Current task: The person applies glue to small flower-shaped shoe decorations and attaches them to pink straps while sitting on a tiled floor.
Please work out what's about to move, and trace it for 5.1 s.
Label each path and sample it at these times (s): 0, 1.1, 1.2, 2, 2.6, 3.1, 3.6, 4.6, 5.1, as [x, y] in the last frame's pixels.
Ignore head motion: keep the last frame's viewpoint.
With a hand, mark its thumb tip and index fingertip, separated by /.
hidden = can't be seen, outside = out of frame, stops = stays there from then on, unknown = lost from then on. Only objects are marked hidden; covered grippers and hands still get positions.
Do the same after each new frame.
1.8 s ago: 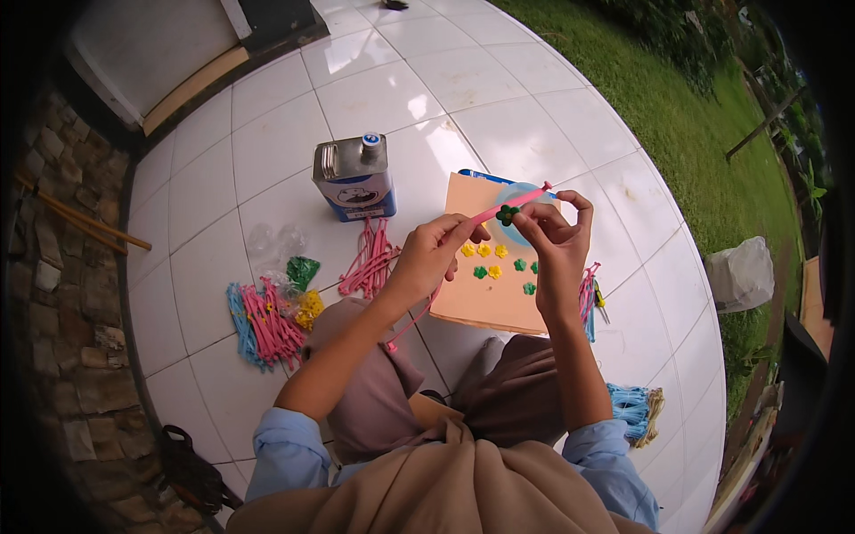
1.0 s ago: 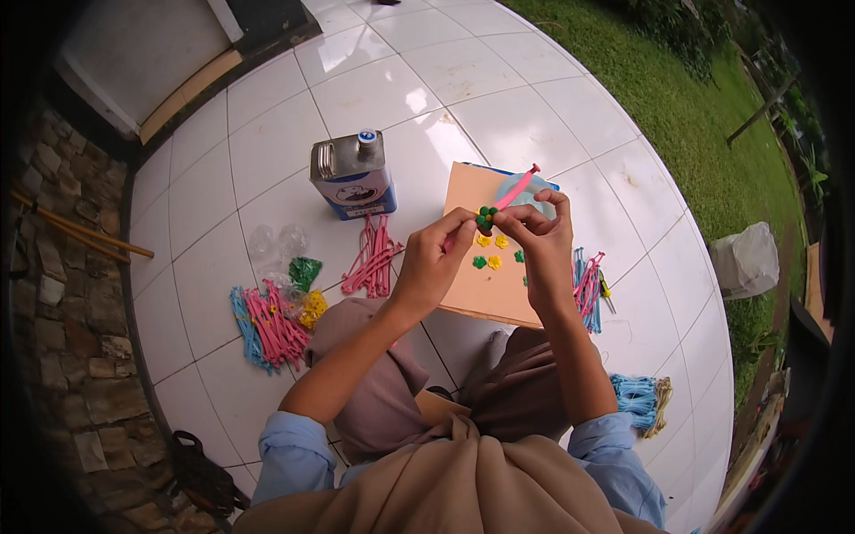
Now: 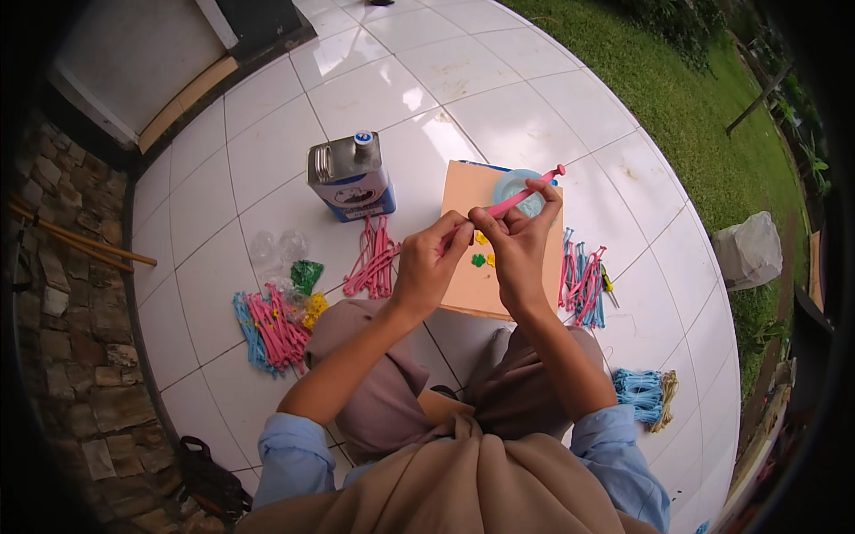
pink sandal strap: [465, 227] [433, 237] [435, 240] [444, 245] [436, 240] [451, 239] [461, 239] [370, 245] [366, 245]
green flower decoration: hidden [499, 251] [500, 251] [508, 233] stops
left hand: [471, 228]/[466, 234] [436, 227]/[443, 246] [439, 228]/[447, 247] [449, 236]/[453, 254] [442, 232]/[444, 252] [456, 234]/[459, 252] [462, 239]/[466, 254] [381, 233]/[379, 235] [366, 249]/[358, 235]
right hand: [476, 209]/[521, 185] [511, 257]/[510, 242] [508, 260]/[505, 245] [513, 249]/[517, 233] [549, 229]/[537, 217] [548, 222]/[532, 213] [514, 241]/[486, 229] [466, 215]/[464, 203] [400, 269]/[401, 255]

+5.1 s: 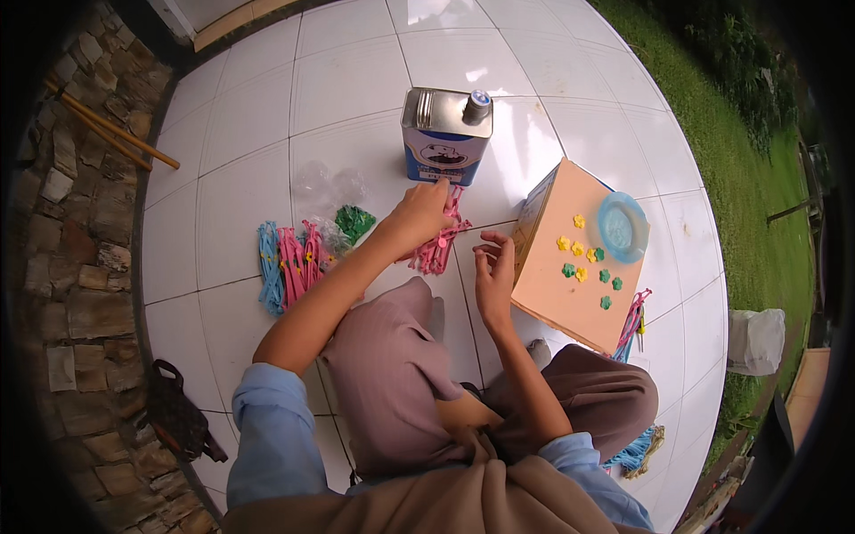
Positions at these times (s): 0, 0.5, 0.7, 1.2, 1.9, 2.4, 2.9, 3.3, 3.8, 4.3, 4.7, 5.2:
pink sandal strap: [450, 214] [462, 238] [452, 218] [450, 207] stops
left hand: [450, 218]/[445, 200] [468, 204]/[469, 209] [448, 193]/[444, 192] [584, 229]/[580, 224] [586, 247]/[580, 242] [589, 238]/[583, 234] [591, 243]/[588, 240] [591, 244]/[588, 242] [591, 245]/[588, 243] [588, 235]/[576, 235] [566, 204]/[565, 215] [564, 197]/[566, 207]
right hand: [480, 252]/[485, 237] [471, 236]/[497, 224] [470, 236]/[498, 218] [620, 268]/[635, 253] [599, 284]/[612, 263] [605, 294]/[609, 274] [604, 292]/[605, 260] [603, 290]/[602, 260] [609, 286]/[615, 267] [598, 269]/[618, 256] [598, 264]/[614, 246] [569, 249]/[591, 237]

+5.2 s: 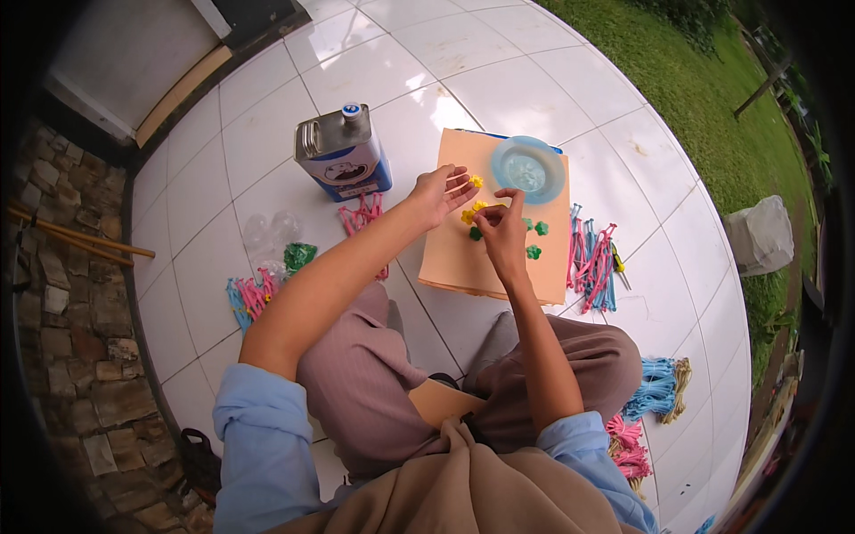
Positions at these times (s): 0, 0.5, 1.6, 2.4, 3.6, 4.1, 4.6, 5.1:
pink sandal strap: [362, 212] [362, 212] [362, 212] [368, 214] [309, 156] [342, 186] [370, 225] [375, 247]
pink sandal strap: hidden hidden hidden [370, 253] [334, 189] hidden hidden hidden
left hand: [455, 166]/[465, 175] [470, 169]/[476, 176] [341, 174]/[340, 202] [393, 241]/[386, 230] [304, 152]/[267, 118] [351, 188]/[346, 165] [386, 222]/[377, 204] [396, 240]/[377, 228]
right hand: [478, 214]/[498, 194] [517, 216]/[527, 188] [416, 268]/[419, 246] [402, 237]/[419, 226] [347, 171]/[363, 109] [458, 219]/[440, 139] [518, 172]/[567, 106] [509, 197]/[566, 124]

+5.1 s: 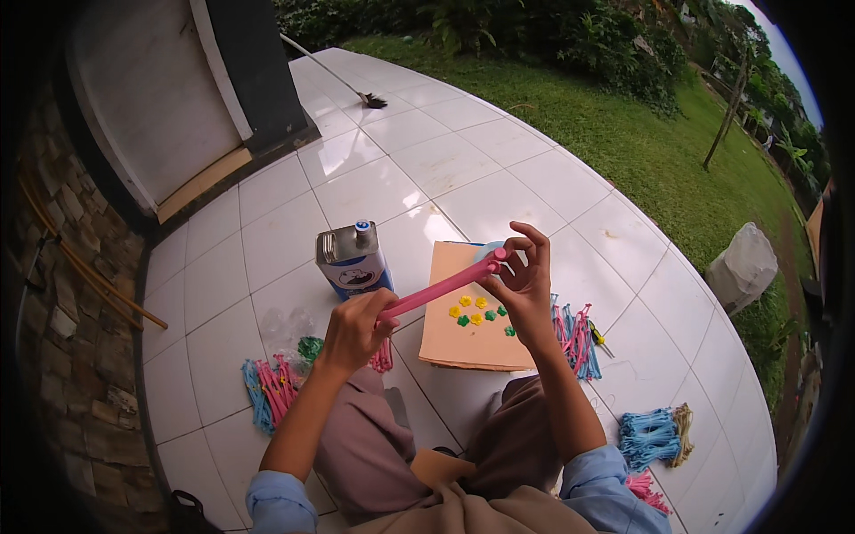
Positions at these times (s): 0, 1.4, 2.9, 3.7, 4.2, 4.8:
pink sandal strap: [391, 311] [380, 286] [404, 294] [385, 292] [404, 298] [408, 300]
pink sandal strap: hidden [375, 344] [401, 343] [379, 340] [381, 329] [383, 329]
yellow flower decoration: [454, 311] [454, 311] [425, 308] [456, 283] [440, 286] [442, 285]
left hand: [404, 311]/[391, 304] [390, 281]/[380, 288] [424, 295]/[407, 298] [404, 287]/[385, 289] [425, 290]/[394, 298] [431, 290]/[399, 299]
right hand: [477, 277]/[511, 225] [473, 318]/[464, 285] [439, 310]/[457, 271] [464, 287]/[494, 242] [446, 283]/[471, 251] [446, 283]/[470, 254]

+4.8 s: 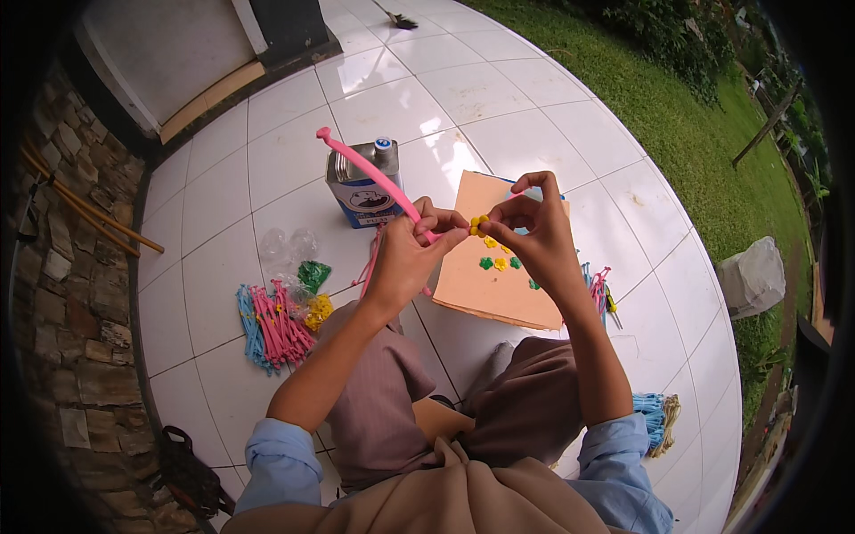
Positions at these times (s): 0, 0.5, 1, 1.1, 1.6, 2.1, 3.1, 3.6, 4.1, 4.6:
pink sandal strap: [434, 238] [432, 237] [428, 234] [417, 225] [340, 143] [345, 228] [373, 277] [388, 292] [389, 284] [404, 274]
pink sandal strap: [401, 270] [399, 270] [400, 271] [392, 265] [366, 217] [372, 234] [373, 238] [389, 251] [390, 233] [414, 231]
yellow flower decoration: [478, 226] [476, 224] [470, 224] [460, 209] [362, 137] hidden hidden hidden hidden hidden
left hand: [463, 229]/[425, 235] [460, 230]/[420, 238] [455, 226]/[416, 232] [444, 215]/[405, 224] [328, 129]/[334, 141] [362, 238]/[370, 212] [365, 217]/[377, 230] [415, 252]/[392, 253] [407, 231]/[386, 234] [429, 236]/[410, 234]
right hand: [482, 223]/[514, 193] [477, 230]/[495, 181] [476, 223]/[482, 185] [513, 188]/[520, 151] [380, 243]/[409, 175] [391, 228]/[402, 181] [513, 239]/[563, 192] [544, 226]/[564, 202] [494, 269]/[490, 242] [506, 273]/[502, 246]

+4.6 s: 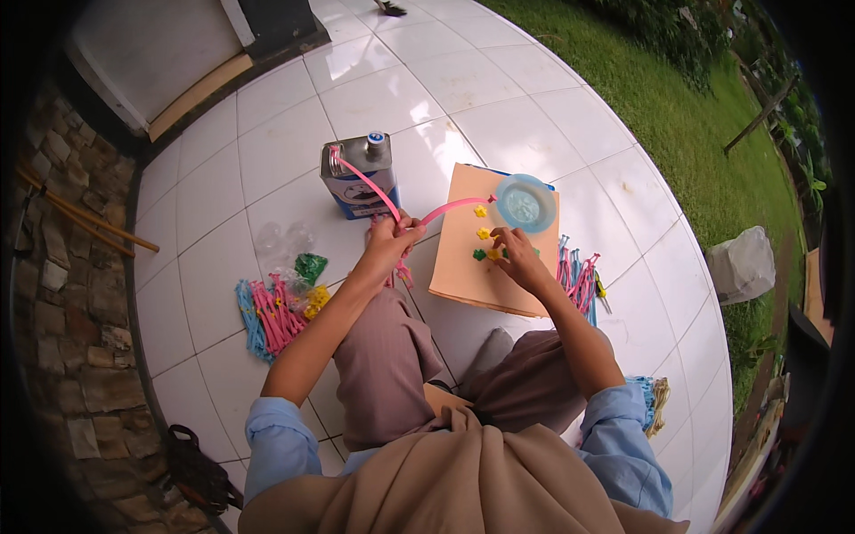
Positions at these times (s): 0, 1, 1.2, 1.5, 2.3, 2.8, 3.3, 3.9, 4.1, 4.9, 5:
pink sandal strap: [399, 267] [401, 266] [408, 260] [415, 258] hidden hidden hidden [425, 279] [426, 280] [436, 291] [437, 291]
pink sandal strap: [407, 226] [419, 236] [419, 229] [421, 233] [440, 261] [453, 276] [454, 249] [411, 226] [414, 232] [425, 240] [426, 240]
green flower decoration: [480, 254] [480, 254] [480, 254] [480, 254] [480, 254] [480, 254] [480, 254] [480, 254] [480, 254] [458, 246] [459, 245]
left hand: [422, 230]/[404, 229] [438, 228]/[416, 234] [442, 226]/[416, 232] [442, 231]/[413, 237] [449, 252]/[436, 276] [474, 284]/[453, 292] [474, 272]/[468, 260] [425, 214]/[421, 232] [440, 221]/[426, 229] [453, 244]/[430, 242] [451, 237]/[437, 240]
right hand: [497, 262]/[492, 236] [489, 249]/[495, 220] [499, 258]/[498, 233] [497, 240]/[500, 208] [591, 277]/[547, 204] [471, 228]/[476, 179] [507, 195]/[533, 175] [484, 262]/[475, 228] [479, 258]/[472, 222] [462, 249]/[477, 205] [466, 244]/[482, 202]

